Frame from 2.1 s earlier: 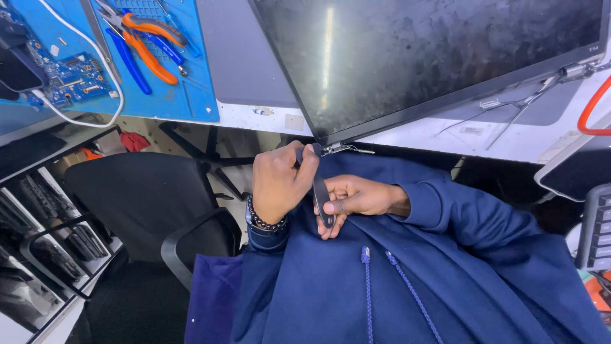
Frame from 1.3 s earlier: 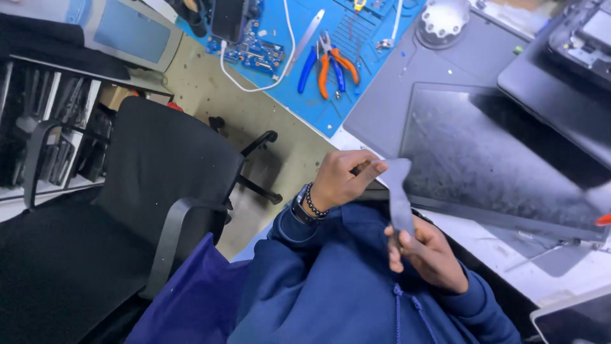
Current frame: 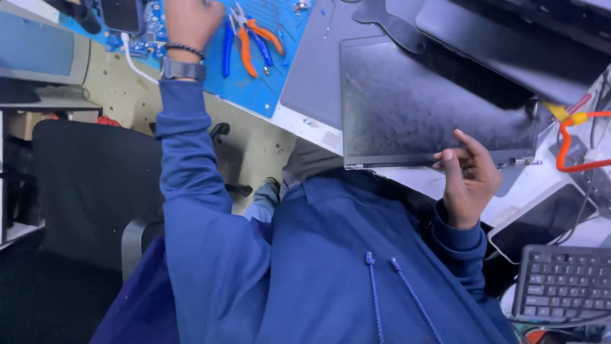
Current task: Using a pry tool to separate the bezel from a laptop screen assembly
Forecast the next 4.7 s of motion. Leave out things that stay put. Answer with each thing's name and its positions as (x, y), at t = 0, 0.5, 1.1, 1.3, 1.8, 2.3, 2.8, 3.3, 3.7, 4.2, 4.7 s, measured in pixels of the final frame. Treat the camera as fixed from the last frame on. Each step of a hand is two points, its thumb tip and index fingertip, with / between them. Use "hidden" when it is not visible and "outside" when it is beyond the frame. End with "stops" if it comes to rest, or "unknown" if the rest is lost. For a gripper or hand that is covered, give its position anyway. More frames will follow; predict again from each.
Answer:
flat metal pry tool: (281, 81) (362, 173) (347, 206) (336, 195) (319, 184) (324, 189) (330, 189) stops
left hand: outside/(205, 3) (364, 164)/(370, 130) (335, 172)/(331, 172) (331, 164)/(339, 170) (335, 176)/(345, 179) (324, 169)/(338, 175) (333, 172)/(346, 173) (333, 179)/(347, 176) (334, 180)/(346, 176) (335, 177)/(346, 174) (332, 174)/(349, 176)
right hand: (449, 148)/(459, 132) (380, 173)/(368, 162) (341, 193)/(342, 194) (334, 183)/(335, 193) (338, 181)/(332, 178) (342, 179)/(334, 176) (339, 189)/(333, 183) (343, 189)/(336, 184) (347, 187)/(339, 183) (344, 181)/(335, 178) (342, 189)/(331, 187)

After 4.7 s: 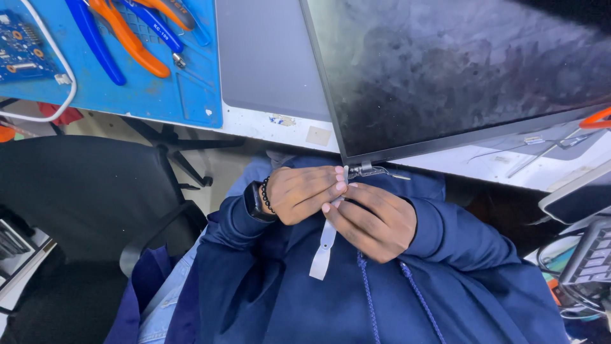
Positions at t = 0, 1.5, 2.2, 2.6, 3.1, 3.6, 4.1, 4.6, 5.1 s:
flat metal pry tool: (330, 224) (329, 219) (349, 226) (364, 224) (356, 223) (348, 222) (342, 218) (338, 218) (425, 212)
left hand: (322, 199)/(346, 190) (327, 196)/(346, 188) (341, 202)/(352, 191) (342, 169)/(341, 167) (348, 170)/(340, 144) (347, 171)/(345, 153) (340, 172)/(346, 156) (336, 172)/(343, 159) (333, 181)/(331, 173)
right hand: (341, 211)/(325, 211) (340, 208)/(324, 203) (346, 203)/(341, 203) (345, 203)/(349, 214) (345, 212)/(342, 196) (341, 205)/(336, 200) (337, 206)/(335, 201) (335, 212)/(328, 203) (369, 180)/(393, 192)

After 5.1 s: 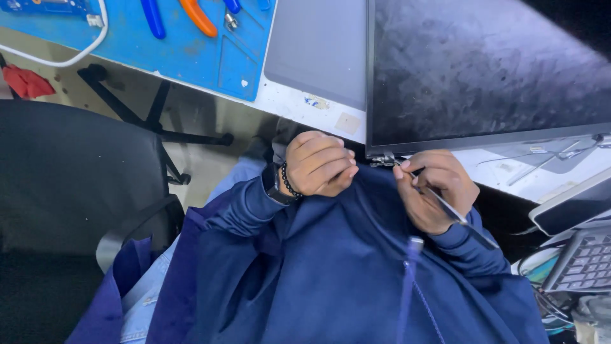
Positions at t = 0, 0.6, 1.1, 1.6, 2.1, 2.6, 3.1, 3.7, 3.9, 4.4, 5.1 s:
flat metal pry tool: (446, 204) (367, 220) (361, 219) (362, 217) (369, 218) (372, 218) (376, 217) (387, 215) (375, 215) (340, 208) (336, 215)
left hand: (357, 171)/(354, 164) (355, 185)/(368, 173) (356, 188)/(372, 165) (363, 180)/(372, 164) (365, 181)/(373, 164) (366, 182)/(374, 167) (367, 184)/(372, 167) (366, 170)/(377, 166) (364, 178)/(376, 165) (348, 187)/(356, 168) (334, 206)/(342, 175)
right hand: (394, 172)/(415, 186) (374, 203)/(362, 194) (360, 215)/(347, 197) (364, 217)/(344, 203) (368, 215)/(357, 198) (373, 213)/(364, 195) (358, 198)/(353, 191) (387, 197)/(376, 189) (373, 209)/(360, 201) (356, 207)/(343, 179) (361, 194)/(345, 192)

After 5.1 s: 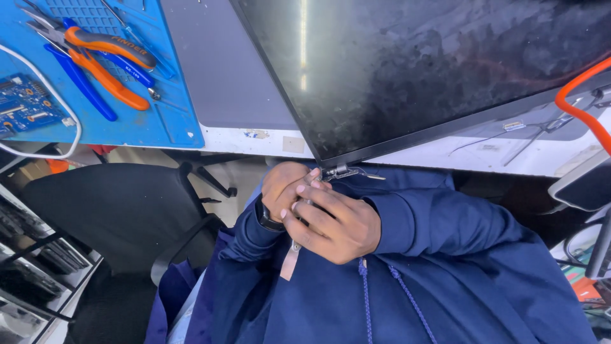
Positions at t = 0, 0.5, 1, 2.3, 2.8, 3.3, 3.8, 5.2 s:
flat metal pry tool: (300, 231) (304, 231) (299, 229) (312, 228) (303, 228) (308, 233) (307, 229) (465, 189)
left hand: (314, 215)/(319, 182) (311, 192)/(318, 169) (308, 184)/(313, 169) (316, 183)/(320, 172) (313, 175)/(321, 172) (322, 184)/(323, 175) (318, 179)/(324, 174) outside
right hand: (291, 218)/(283, 216) (299, 214)/(291, 212) (303, 215)/(291, 201) (319, 198)/(305, 189) (307, 198)/(300, 190) (300, 187)/(302, 195) (296, 189)/(306, 199) (444, 210)/(480, 167)

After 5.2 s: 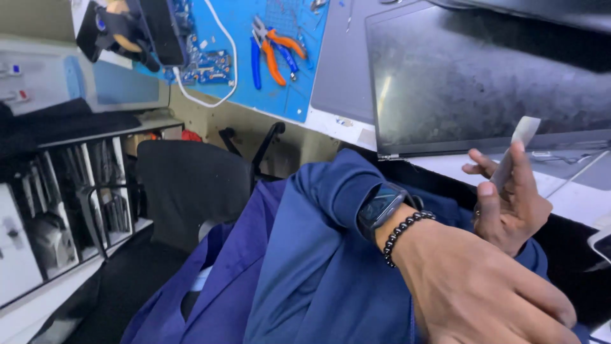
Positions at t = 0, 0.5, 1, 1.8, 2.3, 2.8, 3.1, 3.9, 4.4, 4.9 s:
flat metal pry tool: (506, 164) (483, 165) (432, 138) (418, 139) (420, 139) (421, 138) (422, 140) (424, 142) (426, 131) (426, 132)
left hand: (476, 324)/(519, 322) (400, 255)/(392, 275) (354, 110)/(367, 110) (377, 134)/(376, 109) (380, 133)/(378, 109) (380, 132)/(379, 109) (378, 132)/(379, 111) (379, 135)/(378, 112) (377, 132)/(378, 113) (375, 130)/(378, 113)
right hand: (488, 181)/(520, 148) (473, 172)/(496, 159) (434, 140)/(426, 138) (420, 143)/(409, 141) (411, 142)/(405, 139) (410, 140)/(406, 140) (411, 143)/(406, 140) (408, 147)/(405, 141) (404, 135)/(406, 134) (404, 139)/(406, 141)

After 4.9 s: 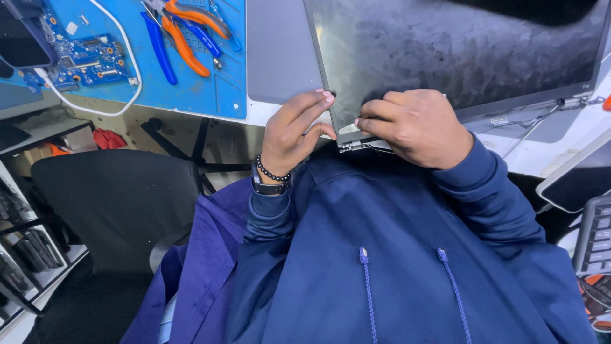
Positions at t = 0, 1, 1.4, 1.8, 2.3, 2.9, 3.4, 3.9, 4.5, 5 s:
flat metal pry tool: (390, 115) (397, 118) (398, 120) (404, 110) (408, 95) (416, 117) (442, 124) (423, 167) (338, 147) (293, 162)
left hand: (331, 117)/(332, 98) (341, 133)/(339, 108) (331, 133)/(339, 134) (345, 142)/(346, 140) (387, 155)/(384, 134) (372, 157)/(383, 149) (392, 169)/(410, 167) (414, 186)/(420, 168) (358, 155)/(355, 137) (317, 143)/(304, 146)
right hand: (367, 127)/(368, 127) (374, 124)/(368, 120) (394, 119)/(389, 110) (412, 111)/(402, 95) (411, 97)/(409, 67) (424, 100)/(438, 84) (464, 96)/(448, 83) (443, 153)/(426, 133) (407, 145)/(408, 130) (375, 118)/(377, 101)

